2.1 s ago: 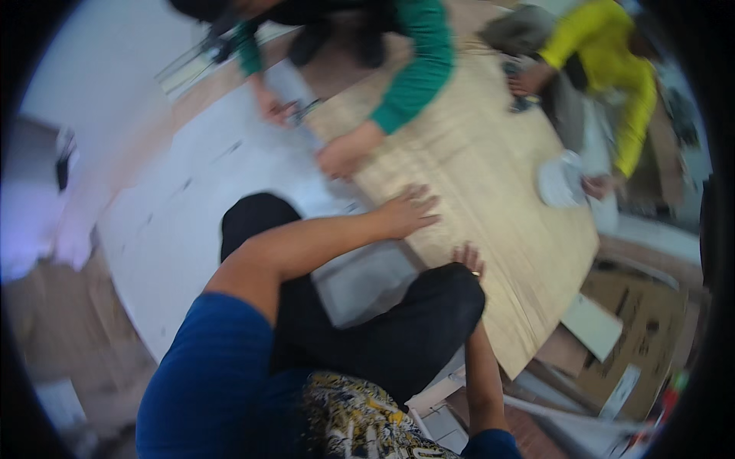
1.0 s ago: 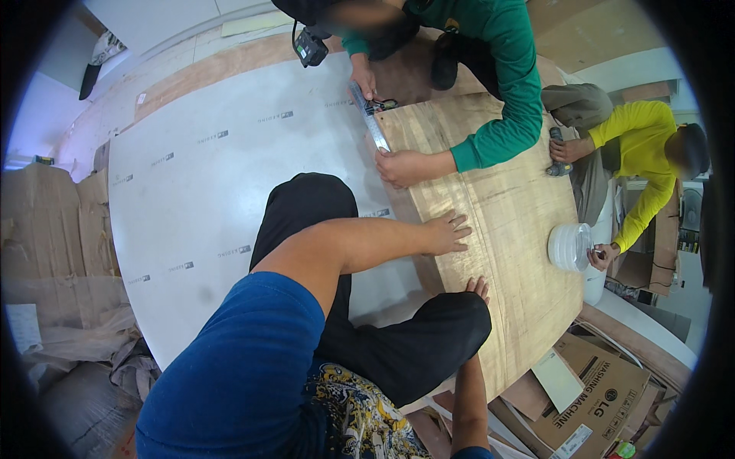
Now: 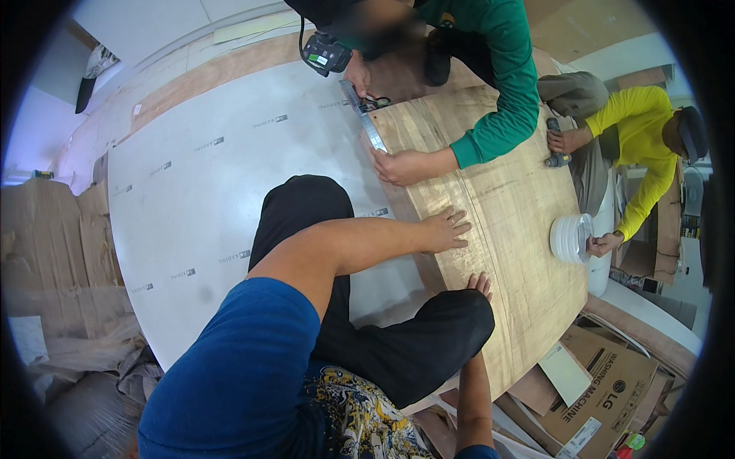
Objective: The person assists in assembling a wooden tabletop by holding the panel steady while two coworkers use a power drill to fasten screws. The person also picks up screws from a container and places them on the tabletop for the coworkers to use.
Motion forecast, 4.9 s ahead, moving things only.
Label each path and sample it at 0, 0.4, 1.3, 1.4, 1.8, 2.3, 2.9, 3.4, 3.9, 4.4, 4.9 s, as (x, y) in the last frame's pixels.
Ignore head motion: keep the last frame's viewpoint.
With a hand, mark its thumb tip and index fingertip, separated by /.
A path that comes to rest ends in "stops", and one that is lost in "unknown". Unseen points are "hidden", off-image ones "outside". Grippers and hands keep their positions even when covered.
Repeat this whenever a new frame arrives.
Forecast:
large plywood panel: (500, 220) (498, 220) (511, 224) (512, 226) (527, 235) (525, 242) (517, 260) (507, 263) (515, 241) (500, 234) (497, 225)
left hand: (443, 247)/(466, 244) (444, 248)/(466, 245) (431, 240)/(460, 242) (429, 239)/(458, 241) (440, 240)/(462, 240) (421, 244)/(459, 243) (416, 253)/(457, 235) (414, 253)/(456, 238) (416, 258)/(455, 240) (423, 262)/(464, 243) (465, 260)/(475, 232)
right hand: (458, 292)/(474, 275) (459, 292)/(473, 276) (447, 294)/(465, 276) (446, 294)/(464, 275) (449, 291)/(465, 273) (446, 290)/(464, 274) (446, 286)/(461, 268) (460, 323)/(478, 312) (489, 302)/(505, 297) (505, 281)/(519, 281) (504, 280)/(520, 281)

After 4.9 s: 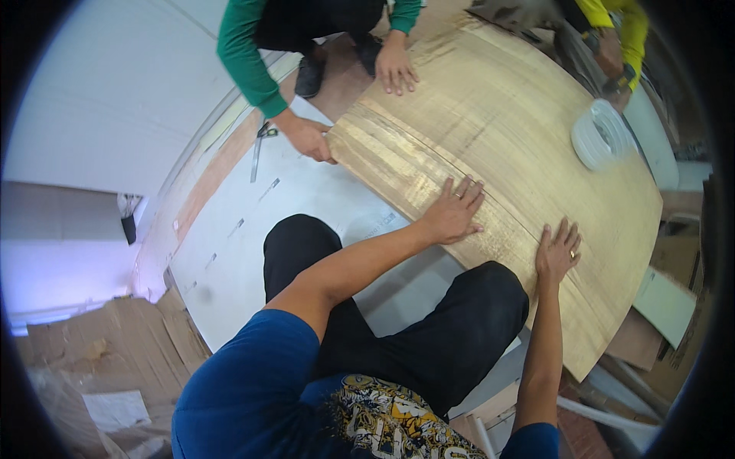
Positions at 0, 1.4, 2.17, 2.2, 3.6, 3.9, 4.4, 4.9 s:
large plywood panel: (505, 172) (532, 167) (488, 164) (488, 162) (498, 168) stops
left hand: (483, 228)/(482, 192) (409, 228)/(442, 195) (426, 216)/(455, 195) (428, 216)/(457, 195) (326, 139)/(329, 143) stops

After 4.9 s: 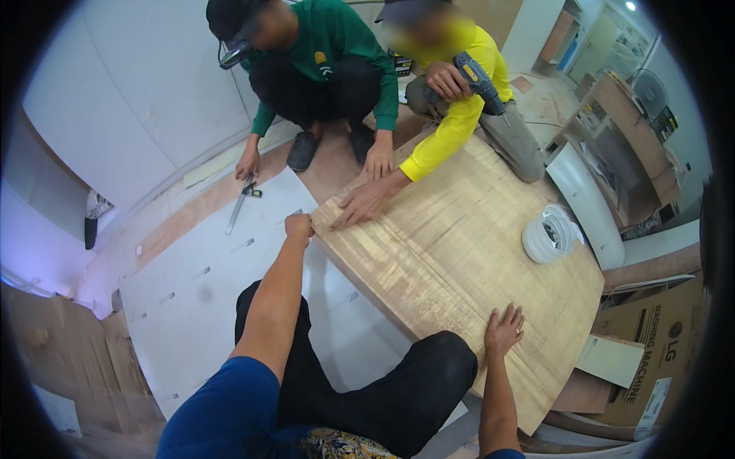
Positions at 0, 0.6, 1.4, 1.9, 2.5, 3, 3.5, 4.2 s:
large plywood panel: (459, 262) (462, 261) (470, 257) (473, 254) (469, 258) (461, 256) (449, 260) (450, 266)
left hand: (309, 217)/(309, 216) (307, 216)/(308, 217) (305, 214)/(305, 214) (295, 211)/(285, 205) (382, 294)/(391, 258) (376, 290)/(389, 261) (395, 298)/(404, 275) (400, 300)/(422, 288)

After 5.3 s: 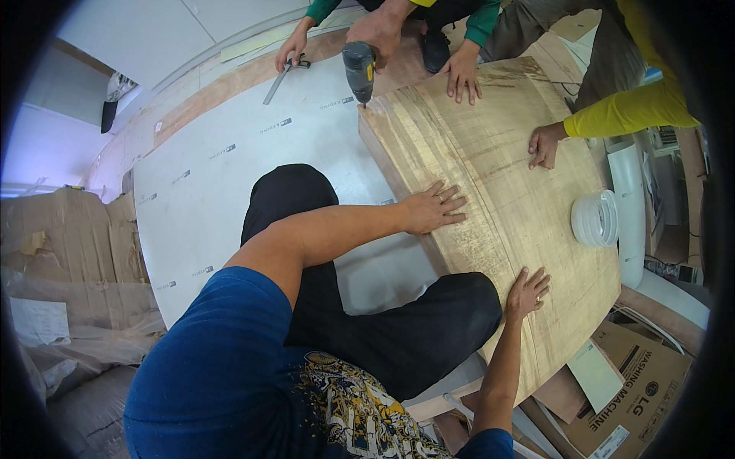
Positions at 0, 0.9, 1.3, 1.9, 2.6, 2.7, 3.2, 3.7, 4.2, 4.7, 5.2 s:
left hand: (435, 222)/(466, 216) (433, 234)/(462, 215) (391, 88)/(392, 82) (365, 83)/(365, 84) (360, 109)/(363, 106) (361, 107)/(366, 106) (355, 104)/(361, 105) stops

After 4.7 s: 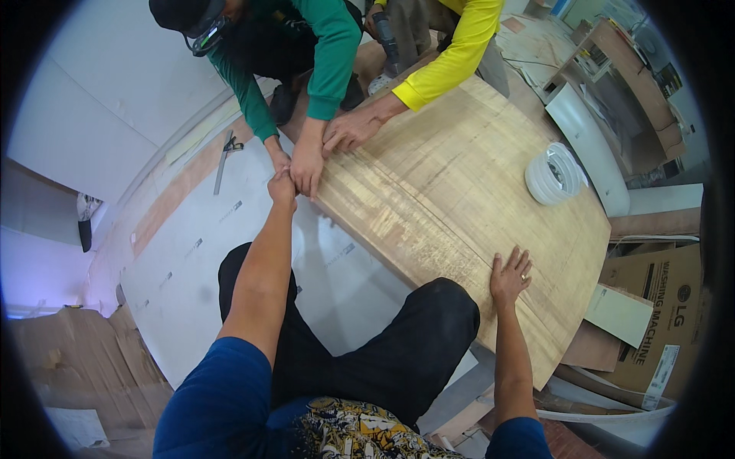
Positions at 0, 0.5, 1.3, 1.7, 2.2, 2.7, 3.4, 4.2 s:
large plywood panel: (459, 204) (453, 197) (453, 197) (451, 199) (454, 204) (450, 210) (453, 213) (472, 235)
left hand: (285, 168)/(291, 167) (286, 165)/(291, 165) (290, 176)/(294, 167) (291, 179)/(292, 167) (293, 179)/(297, 168) (292, 182)/(294, 166) (297, 183)/(294, 170) (272, 168)/(275, 164)
right hand: (498, 257)/(519, 249) (498, 255)/(519, 246) (501, 256)/(521, 248) (501, 256)/(521, 247) (502, 257)/(522, 249) (499, 256)/(520, 247) (501, 254)/(521, 245) (504, 275)/(512, 272)

